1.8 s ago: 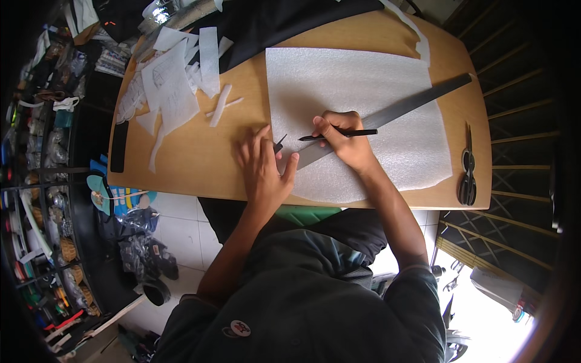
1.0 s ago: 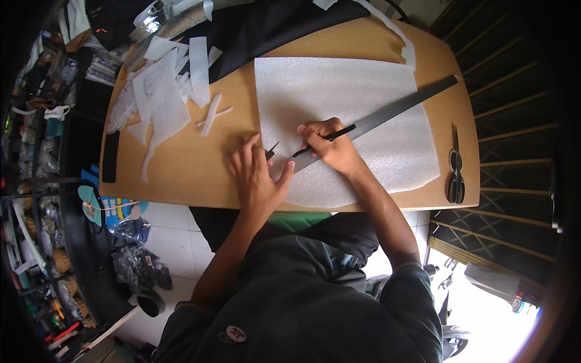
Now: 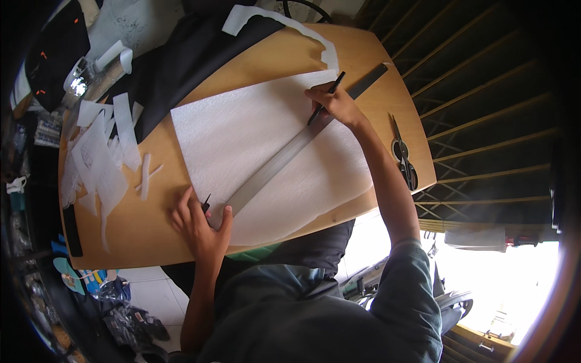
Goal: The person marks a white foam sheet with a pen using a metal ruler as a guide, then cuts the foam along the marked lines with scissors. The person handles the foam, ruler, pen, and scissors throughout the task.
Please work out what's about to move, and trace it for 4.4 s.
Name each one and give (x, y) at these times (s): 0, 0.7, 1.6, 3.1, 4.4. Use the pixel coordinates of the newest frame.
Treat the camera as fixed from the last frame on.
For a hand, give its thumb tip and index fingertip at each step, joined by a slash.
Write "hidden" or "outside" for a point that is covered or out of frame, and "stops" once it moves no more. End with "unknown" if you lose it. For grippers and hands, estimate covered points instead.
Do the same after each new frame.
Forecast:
black pen: (327, 98) (372, 88) (334, 139) (271, 179) (294, 130)
black pen cap: (205, 207) (210, 206) (220, 201) stops
left hand: (225, 209)/(199, 195) (231, 209)/(206, 199) (245, 212)/(213, 200) stops
right hand: (307, 93)/(313, 108) (365, 70)/(352, 79) (325, 141)/(321, 135) (237, 184)/(248, 192) (270, 137)/(276, 150)

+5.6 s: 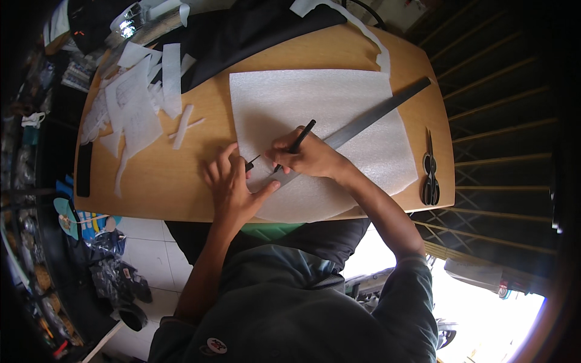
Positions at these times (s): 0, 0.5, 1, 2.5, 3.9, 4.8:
white foam sheet: (320, 141) (320, 141) (320, 141) (320, 141) (332, 146) (327, 147)
long metal ruler: (346, 133) (345, 135) (358, 126) (349, 135) (362, 145) (366, 154)
black pen: (295, 145) (364, 103) (418, 80) (356, 103) (421, 124) (325, 229)
black pen cap: (249, 166) (246, 169) (241, 170) (244, 168) (255, 163) (278, 233)
left hand: (276, 183)/(246, 167) (270, 188)/(240, 155) (271, 188)/(239, 161) (272, 186)/(242, 169) (281, 191)/(246, 154) (280, 239)/(277, 232)
right hand: (275, 159)/(277, 164) (343, 105)/(346, 119) (404, 72)/(404, 82) (340, 101)/(343, 117) (411, 106)/(411, 106) (326, 222)/(290, 231)

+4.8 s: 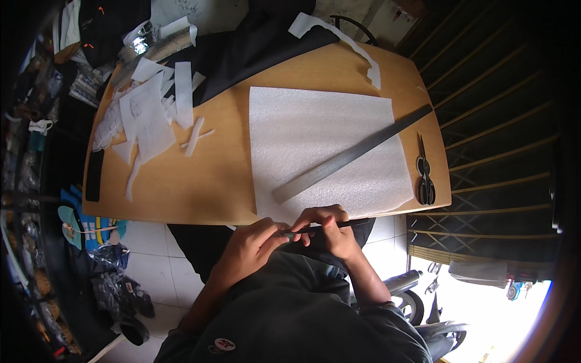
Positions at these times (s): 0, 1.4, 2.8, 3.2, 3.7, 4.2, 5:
long metal ruler: (357, 151) (357, 151) (353, 110) stops
black pen: (327, 226) (247, 151) (265, 158) (259, 161) (342, 178) (344, 188) (308, 177)
black pen cap: (283, 233) (235, 172) (248, 175) (243, 177) (312, 179) (223, 196) (249, 170)
left hand: (285, 239)/(282, 232) (250, 177)/(241, 179) (266, 191)/(251, 158) (263, 189)/(249, 165) (311, 187)/(301, 183) (236, 201)/(227, 199) (265, 183)/(249, 171)
right hand: (327, 214)/(295, 229) outside (344, 116)/(336, 109) (345, 184)/(345, 168) (335, 201)/(334, 182) (360, 169)/(331, 185) (290, 165)/(295, 175)

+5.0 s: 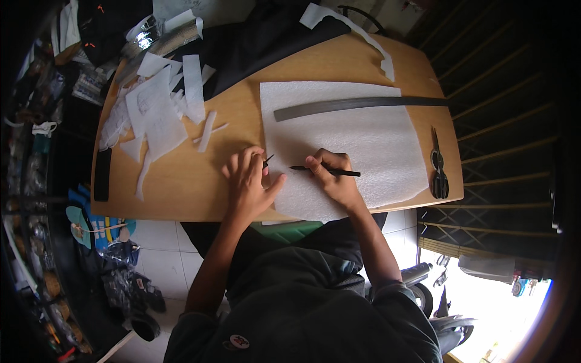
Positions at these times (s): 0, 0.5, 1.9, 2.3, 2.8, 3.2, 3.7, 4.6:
black pen: (326, 171) (332, 161) (420, 119) (391, 123) (423, 105) (420, 116) (423, 109) (317, 206)
black pen cap: (264, 164) (265, 165) (257, 173) (260, 169) (260, 169) (259, 169) (261, 168) (285, 216)
left hand: (281, 177)/(264, 165) (280, 177)/(262, 171) (270, 188)/(255, 174) (276, 181)/(257, 178) (274, 181)/(257, 179) (273, 182)/(256, 177) (275, 181)/(257, 178) (289, 221)/(292, 198)
right hand: (307, 159)/(312, 169) (315, 148)/(318, 159) (414, 102)/(409, 113) (383, 108)/(382, 121) (416, 94)/(413, 103) (415, 101)/(409, 109) (419, 97)/(415, 104) (309, 190)/(296, 206)

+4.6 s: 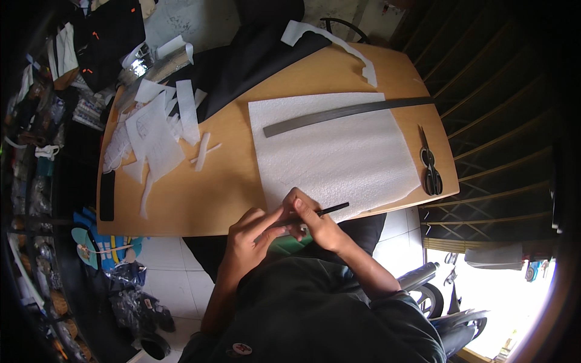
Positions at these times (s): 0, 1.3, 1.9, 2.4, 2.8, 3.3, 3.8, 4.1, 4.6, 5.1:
white foam sheet: (331, 152) (331, 152) (331, 152) (338, 137) (340, 146) (331, 154) (333, 160) stops
long metal ruler: (351, 110) (363, 108) (361, 108) (351, 127) (343, 144) (324, 152) (314, 157) (307, 149) (317, 147) (316, 153)
black pen: (310, 215) (195, 152) stops
black pen cap: (277, 224) (181, 172) stops
left hand: (283, 229)/(283, 208) (282, 128)/(280, 112) (284, 127)/(280, 117) (280, 157)/(272, 161) (276, 219)/(273, 221) (264, 247)/(263, 248) (243, 257)/(244, 258) (225, 241)/(225, 240) (225, 241)/(224, 240) (220, 247)/(216, 239)
right hand: (298, 198)/(288, 215) (416, 180)/(415, 172) (412, 173)/(416, 161) (348, 180)/(363, 156) (338, 196)/(359, 170) (340, 160)/(356, 131) (346, 165)/(372, 144) (345, 151)/(358, 129) (344, 151)/(354, 129) (390, 136)/(381, 130)

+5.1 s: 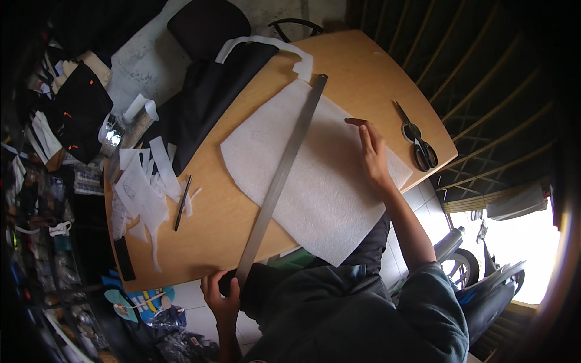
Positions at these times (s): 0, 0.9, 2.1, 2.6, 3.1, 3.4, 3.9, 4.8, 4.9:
long metal ruler: (282, 173) (282, 173) (282, 173) (288, 158) (290, 158) (290, 158) (289, 157) (283, 159) (284, 159)
black pen: (182, 202) (182, 205) (394, 214) (335, 122) (326, 122) (330, 104) (341, 89) (342, 122) (345, 115)
left hand: (232, 280)/(226, 274) (185, 208)/(181, 199) (254, 252)/(255, 258) (294, 154)/(289, 141) (295, 155)/(293, 142) (295, 156)/(293, 142) (295, 155)/(293, 142) (290, 153)/(285, 140) (290, 154)/(286, 139)
right hand: (360, 126)/(351, 123) (381, 195)/(373, 187) (395, 185)/(376, 208) (316, 109)/(317, 128) (307, 114)/(308, 131) (314, 98)/(316, 111) (326, 79)/(326, 94) (335, 106)/(326, 120) (337, 101)/(328, 111)

